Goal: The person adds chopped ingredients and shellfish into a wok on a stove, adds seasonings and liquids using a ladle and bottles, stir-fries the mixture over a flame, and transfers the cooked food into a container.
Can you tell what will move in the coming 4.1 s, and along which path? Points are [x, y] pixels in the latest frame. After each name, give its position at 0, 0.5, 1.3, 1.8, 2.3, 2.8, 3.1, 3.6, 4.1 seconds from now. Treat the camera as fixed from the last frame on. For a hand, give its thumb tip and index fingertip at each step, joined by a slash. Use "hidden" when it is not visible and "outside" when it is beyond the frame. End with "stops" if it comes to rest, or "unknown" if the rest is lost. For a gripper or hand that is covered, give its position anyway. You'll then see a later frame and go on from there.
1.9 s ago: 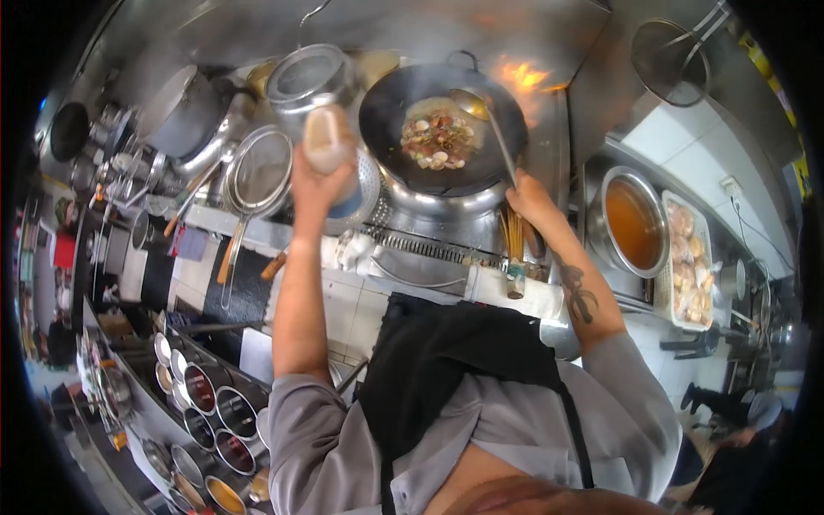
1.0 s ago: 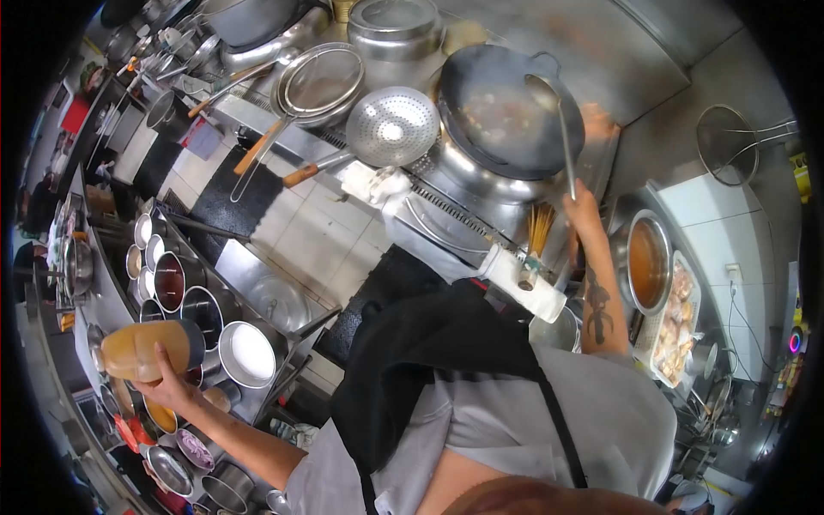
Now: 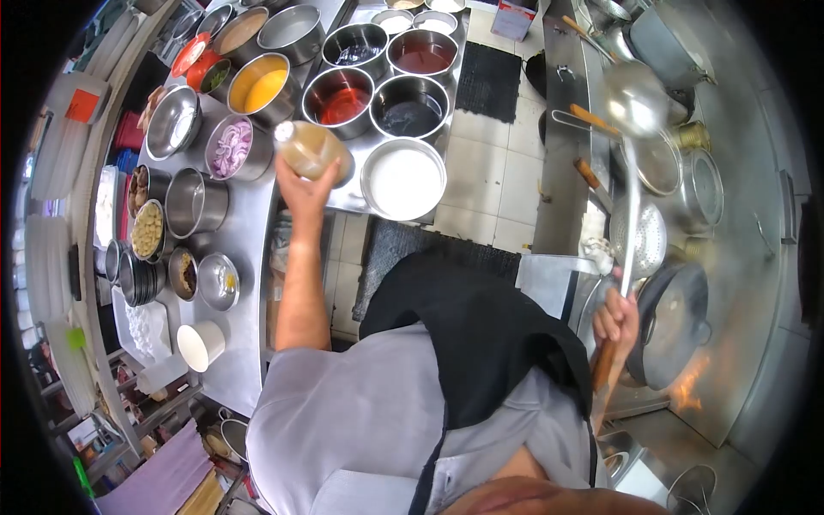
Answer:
squeeze bottle of pale liquid: [312, 151] [341, 161] stops
squeeze bottle of dark sauce: [307, 154] [307, 154] [300, 144] [282, 144] [284, 108] [682, 228] [726, 321] [712, 326] [705, 339]
steel ladle with wooden handle: [631, 219] [472, 161] [460, 153] [472, 159] [608, 221] [672, 381] [671, 400] [668, 408] [673, 400]
left hand: [338, 159]/[298, 139] [330, 183]/[304, 167] [322, 157]/[290, 139] [307, 149]/[276, 140] [308, 124]/[251, 90] [642, 217]/[656, 154] [700, 304]/[726, 275] [701, 306]/[720, 311] [686, 323]/[706, 308]
right hand: [623, 299]/[616, 271] [493, 220]/[489, 198] [487, 220]/[480, 207] [500, 226]/[488, 206] [616, 299]/[601, 274] [649, 391]/[648, 390] [647, 410]/[650, 407] [640, 426]/[650, 414] [640, 421]/[647, 412]

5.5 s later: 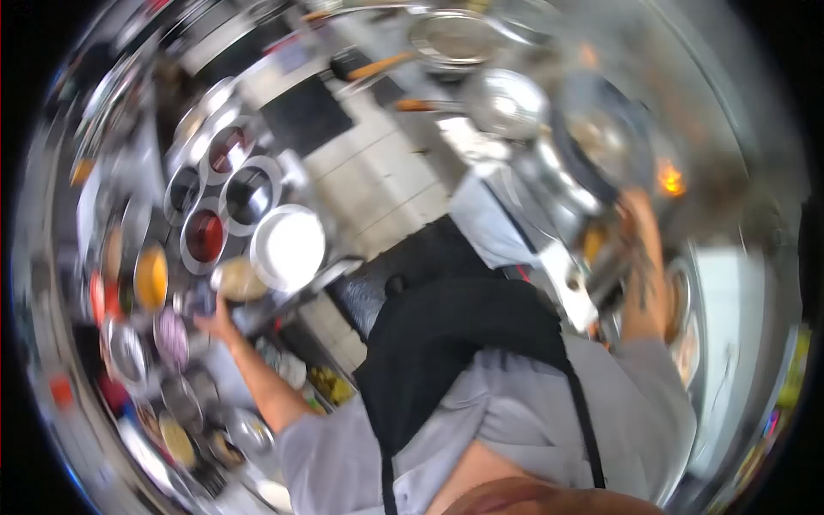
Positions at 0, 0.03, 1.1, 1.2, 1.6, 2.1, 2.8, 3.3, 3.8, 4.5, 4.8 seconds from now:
steel ladle with wooden handle: [624, 167] [623, 168] [640, 191] [639, 185] [648, 176] [651, 192] [620, 154] [444, 218] [411, 239] [417, 239] [425, 237]
left hand: [218, 290]/[197, 301] [221, 288]/[201, 297] [611, 184]/[614, 171] [609, 179]/[605, 171] [599, 175]/[599, 176] [603, 176]/[603, 176] [468, 204]/[462, 180] [310, 251]/[284, 242] [311, 253]/[286, 240] [310, 249]/[291, 245] [307, 234]/[298, 236]
right hand: [627, 192]/[627, 197] [624, 186]/[624, 191] [639, 226]/[636, 225] [637, 221]/[637, 216] [637, 207]/[643, 202] [640, 236]/[649, 229] [625, 225]/[616, 205] [505, 250]/[483, 244] [464, 267]/[442, 261] stops

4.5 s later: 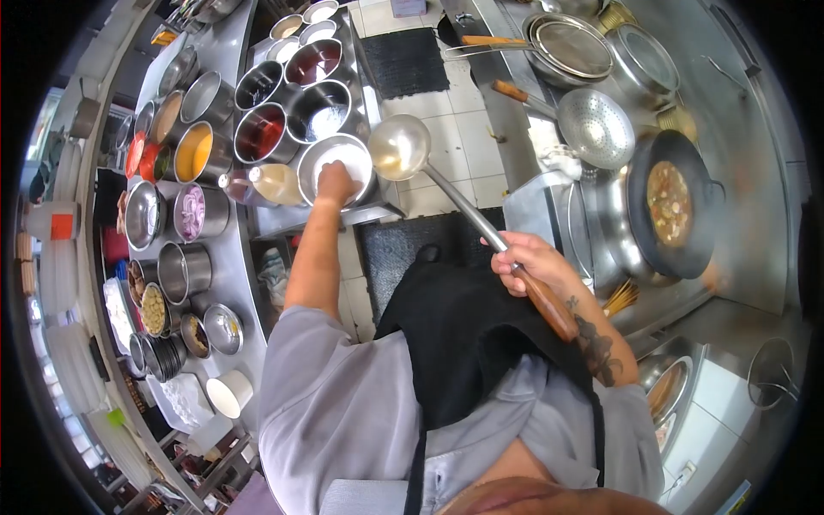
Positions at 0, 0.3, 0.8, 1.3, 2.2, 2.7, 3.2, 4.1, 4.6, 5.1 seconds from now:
steel ladle with wooden handle: [466, 211] [475, 212] [479, 214] [485, 216] [513, 220] [665, 245] [699, 261] [686, 252] [681, 269] [691, 266]
white cloth: [558, 160] [558, 160] [558, 160] [558, 160] [558, 160] [558, 160] [566, 166] [641, 215] [642, 210] [640, 220]
left hand: [358, 182]/[341, 171] [360, 166]/[351, 165] [356, 174]/[346, 164] [349, 190]/[339, 183] [415, 137]/[410, 139] [592, 106]/[586, 93] [565, 176]/[578, 154] [661, 208]/[657, 223] [653, 220]/[652, 220] [659, 228]/[659, 232]
right hand: [502, 257]/[487, 245] [504, 255]/[487, 242] [507, 254]/[489, 243] [507, 257]/[492, 247] [536, 256]/[518, 245] [668, 291]/[658, 272] [682, 277]/[681, 278] [666, 270]/[665, 267] [659, 298]/[663, 292] [669, 323]/[682, 303]

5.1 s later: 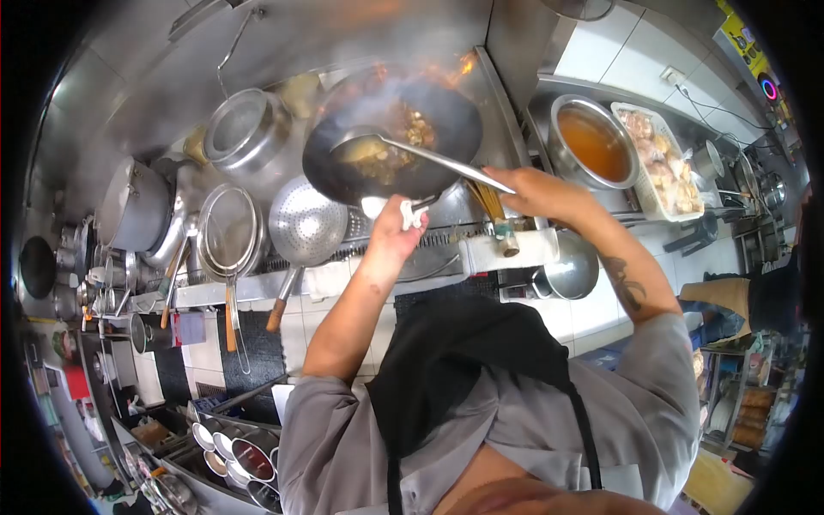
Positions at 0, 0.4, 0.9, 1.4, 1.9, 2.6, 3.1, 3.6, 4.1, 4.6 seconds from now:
steel ladle with wooden handle: [440, 160] [453, 161] [447, 168] [446, 143] [440, 171] [442, 151] [447, 137] [463, 103] [434, 153] [438, 166]
black wok: [393, 139] [391, 135] [389, 132] [392, 139] [388, 133] [391, 137] [395, 152] [383, 125] [383, 123] [393, 136]
white cloth: [394, 211] [382, 198] [379, 201] [393, 230] [377, 200] [384, 213] [403, 254] [378, 187] [377, 188] [396, 207]
left hand: [400, 192]/[405, 190] [397, 191]/[400, 191] [390, 186]/[392, 188] [401, 218]/[404, 218] [389, 188]/[394, 189] [395, 202]/[400, 205] [411, 231]/[415, 230] [391, 176]/[390, 177] [393, 179]/[393, 179] [400, 185]/[406, 183]
right hand: [506, 196]/[485, 172] [513, 194]/[496, 177] [517, 189]/[494, 169] [497, 170]/[481, 150] [510, 201]/[493, 180] [508, 179]/[491, 156] [507, 167]/[496, 150] [494, 130]/[490, 126] [481, 177]/[473, 166] [507, 194]/[497, 181]

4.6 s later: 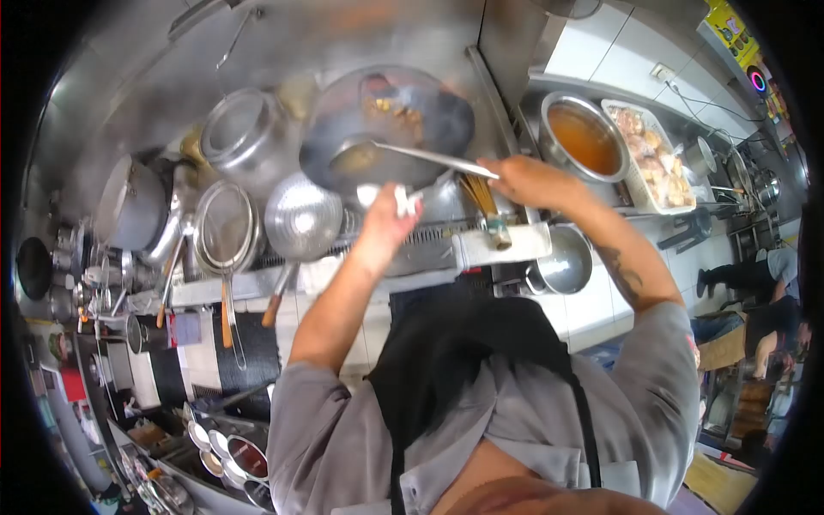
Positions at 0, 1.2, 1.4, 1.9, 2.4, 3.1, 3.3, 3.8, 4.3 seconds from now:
steel ladle with wooden handle: [430, 157] [440, 147] [433, 136] [432, 147] [440, 170] [447, 167] [441, 169] [440, 160] [432, 147]
black wok: [386, 133] [383, 128] [387, 151] [384, 134] [380, 139] [393, 137] [388, 140] [381, 136] [378, 133]
white cloth: [389, 198] [376, 199] [392, 253] [375, 208] [372, 208] [368, 202] [372, 205] [366, 202] [366, 200]
left hand: [393, 178]/[399, 176] [386, 197]/[392, 199] [399, 232]/[403, 232] [385, 202]/[388, 204] [384, 192]/[386, 194] [383, 189]/[383, 191] [384, 187]/[384, 189] [379, 194]/[382, 193] [377, 194]/[380, 195]
right hand: [497, 183]/[487, 171] [487, 172]/[478, 156] [491, 166]/[480, 148] [486, 175]/[478, 161] [508, 195]/[495, 175] [506, 197]/[503, 189] [502, 195]/[496, 186] [497, 189]/[491, 172] [491, 174]/[486, 165]

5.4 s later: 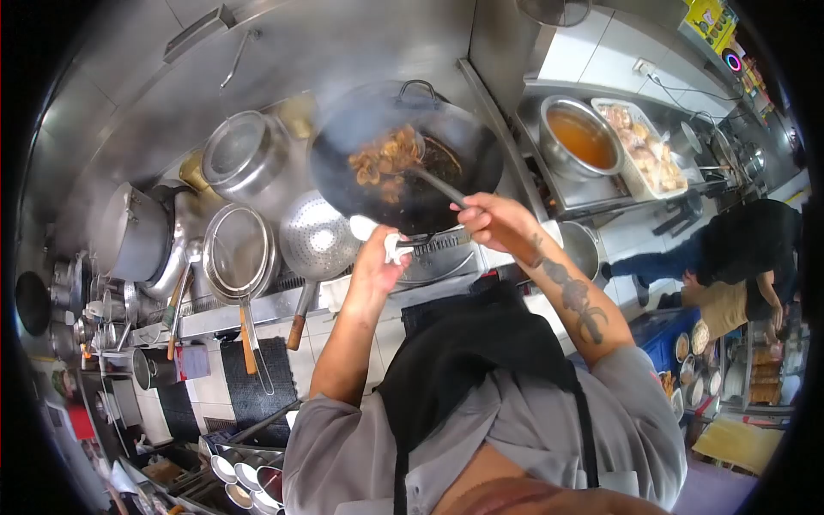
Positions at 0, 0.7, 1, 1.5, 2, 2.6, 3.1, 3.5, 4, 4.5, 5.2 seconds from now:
steel ladle with wooden handle: [443, 188] [510, 206] [529, 261] [466, 401] [453, 334] [379, 344] [391, 418] outside outside outside outside
black wok: [406, 160] [465, 150] [477, 171] [461, 206] [474, 167] [450, 181] [523, 297] [548, 507] [550, 500] [553, 486] outside
white cloth: [381, 239] [403, 247] [378, 279] [279, 316] [295, 237] [279, 195] [385, 208] [469, 389] [480, 394] [484, 382] [514, 399]
left hand: [392, 228]/[394, 231] [412, 237]/[412, 242] [385, 275]/[390, 280] [295, 315]/[313, 315] [309, 238]/[325, 245] [290, 200]/[300, 211] [389, 221]/[383, 231] [472, 403]/[461, 411] [482, 410]/[472, 417] [485, 398]/[475, 403] [513, 416]/[502, 421]
right hand: [466, 203]/[459, 211] [514, 225]/[503, 228] [522, 285]/[511, 283] [447, 446]/[434, 411] [437, 380]/[424, 353] [344, 399]/[352, 355] [309, 448]/[341, 423] outside outside outside outside

